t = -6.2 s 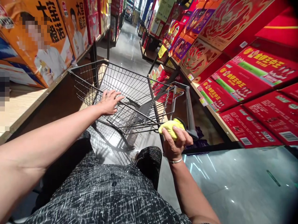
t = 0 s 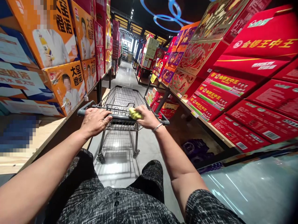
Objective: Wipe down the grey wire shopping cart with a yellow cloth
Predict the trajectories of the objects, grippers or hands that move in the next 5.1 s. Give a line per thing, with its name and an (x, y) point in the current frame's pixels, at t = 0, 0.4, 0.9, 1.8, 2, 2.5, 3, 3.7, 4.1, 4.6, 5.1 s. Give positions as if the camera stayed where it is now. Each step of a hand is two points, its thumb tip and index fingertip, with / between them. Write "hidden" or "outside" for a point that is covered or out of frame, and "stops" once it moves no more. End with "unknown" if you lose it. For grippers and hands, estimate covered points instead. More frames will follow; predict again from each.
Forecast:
grey wire shopping cart: (123, 112) (125, 112) (126, 114) (128, 118) (128, 119) (132, 121) (134, 127) (126, 123) (123, 121) (125, 123) (127, 123)
yellow cloth: (135, 113) (155, 115) (145, 121) (145, 126) (145, 125) (139, 128) (127, 129) (112, 99) (116, 113) (117, 116) (118, 107)
left hand: (112, 118)/(112, 115) (111, 113)/(108, 111) (102, 105)/(97, 98) (140, 140)/(140, 133) (141, 143)/(138, 135) (123, 137)/(124, 133) (95, 125)/(98, 122) (107, 116)/(103, 110) (99, 108)/(103, 104) (98, 101)/(98, 93) (96, 101)/(95, 88)
right hand: (138, 120)/(134, 112) (157, 122)/(154, 114) (145, 128)/(144, 118) (149, 130)/(145, 123) (148, 130)/(143, 123) (142, 131)/(138, 124) (133, 134)/(126, 124) (114, 105)/(113, 94) (119, 118)/(116, 110) (118, 120)/(116, 113) (116, 109)/(116, 101)

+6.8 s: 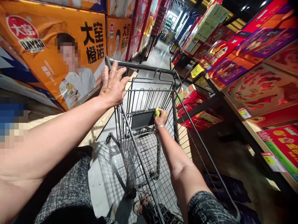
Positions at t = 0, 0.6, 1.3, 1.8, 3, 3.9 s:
grey wire shopping cart: (156, 143) (155, 138) (155, 134) (155, 135) (157, 142) (157, 141)
yellow cloth: (158, 113) (155, 126) (164, 119) (133, 143) (168, 124) (159, 148)
left hand: (128, 89)/(133, 79) (140, 109)/(143, 98) (144, 109)/(144, 101) (143, 108)/(143, 101) (144, 108)/(144, 102) (141, 106)/(142, 98)
right hand: (158, 116)/(157, 110) (157, 127)/(156, 124) (159, 123)/(157, 122) (133, 148)/(132, 138) (169, 130)/(162, 125) (157, 153)/(158, 147)

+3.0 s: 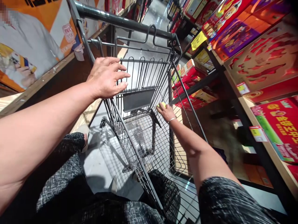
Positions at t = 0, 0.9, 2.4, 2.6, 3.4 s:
grey wire shopping cart: (149, 124) (149, 123) (148, 127) (148, 124) (145, 129)
yellow cloth: (162, 105) (153, 130) hidden hidden (184, 105)
left hand: (131, 84)/(132, 78) (128, 83)/(130, 73) (136, 108)/(136, 106) (135, 109)/(133, 110) (132, 110)/(133, 112)
right hand: (164, 111)/(157, 107) (152, 134)/(152, 129) unknown

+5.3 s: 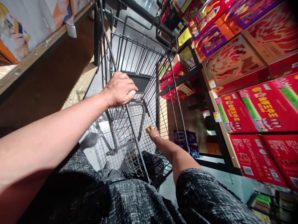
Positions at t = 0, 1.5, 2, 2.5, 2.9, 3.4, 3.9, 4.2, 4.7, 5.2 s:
grey wire shopping cart: (142, 106) (145, 106) (147, 106) (148, 105) (146, 105) (146, 106) (147, 106) (148, 108) (150, 106) (151, 104)
yellow cloth: (149, 129) hidden hidden (150, 135) (163, 127) (147, 137) (127, 150) (142, 155) (161, 150) (149, 170)
left hand: (136, 92)/(138, 91) (145, 98)/(142, 98) (146, 95)/(141, 95) (147, 95)/(141, 95) (146, 94)/(141, 94) (146, 93)/(140, 92) (146, 93)/(142, 96) (148, 94)/(141, 98) (149, 96)/(136, 95) (145, 97)/(134, 97)

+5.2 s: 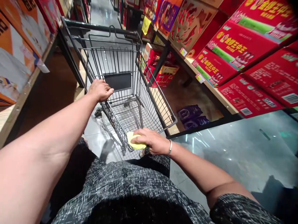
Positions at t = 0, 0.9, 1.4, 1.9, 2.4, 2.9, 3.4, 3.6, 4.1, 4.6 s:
grey wire shopping cart: (126, 93) (126, 101) (133, 96) (138, 93) (132, 95) (128, 99) (108, 102) (98, 99) (102, 92) (130, 91)
yellow cloth: (136, 141) (142, 142) (166, 117) (149, 91) (152, 89) (105, 88) (90, 96) (110, 98) (70, 98) (84, 95)
left hand: (115, 90)/(110, 95) (110, 94)/(105, 101) (135, 91)/(128, 98) (120, 86)/(121, 77) (84, 85)/(82, 76) (80, 96)/(91, 89) (61, 95)/(75, 81) (49, 83)/(72, 75) outside/(66, 71) (47, 88)/(76, 80)
right hand: (142, 146)/(131, 146) (145, 150)/(145, 142) (170, 119)/(167, 112) (151, 96)/(150, 85) (154, 94)/(153, 83) (110, 95)/(109, 76) (99, 106)/(81, 109) (118, 106)/(105, 106) (82, 105)/(54, 100) (92, 100)/(76, 97)

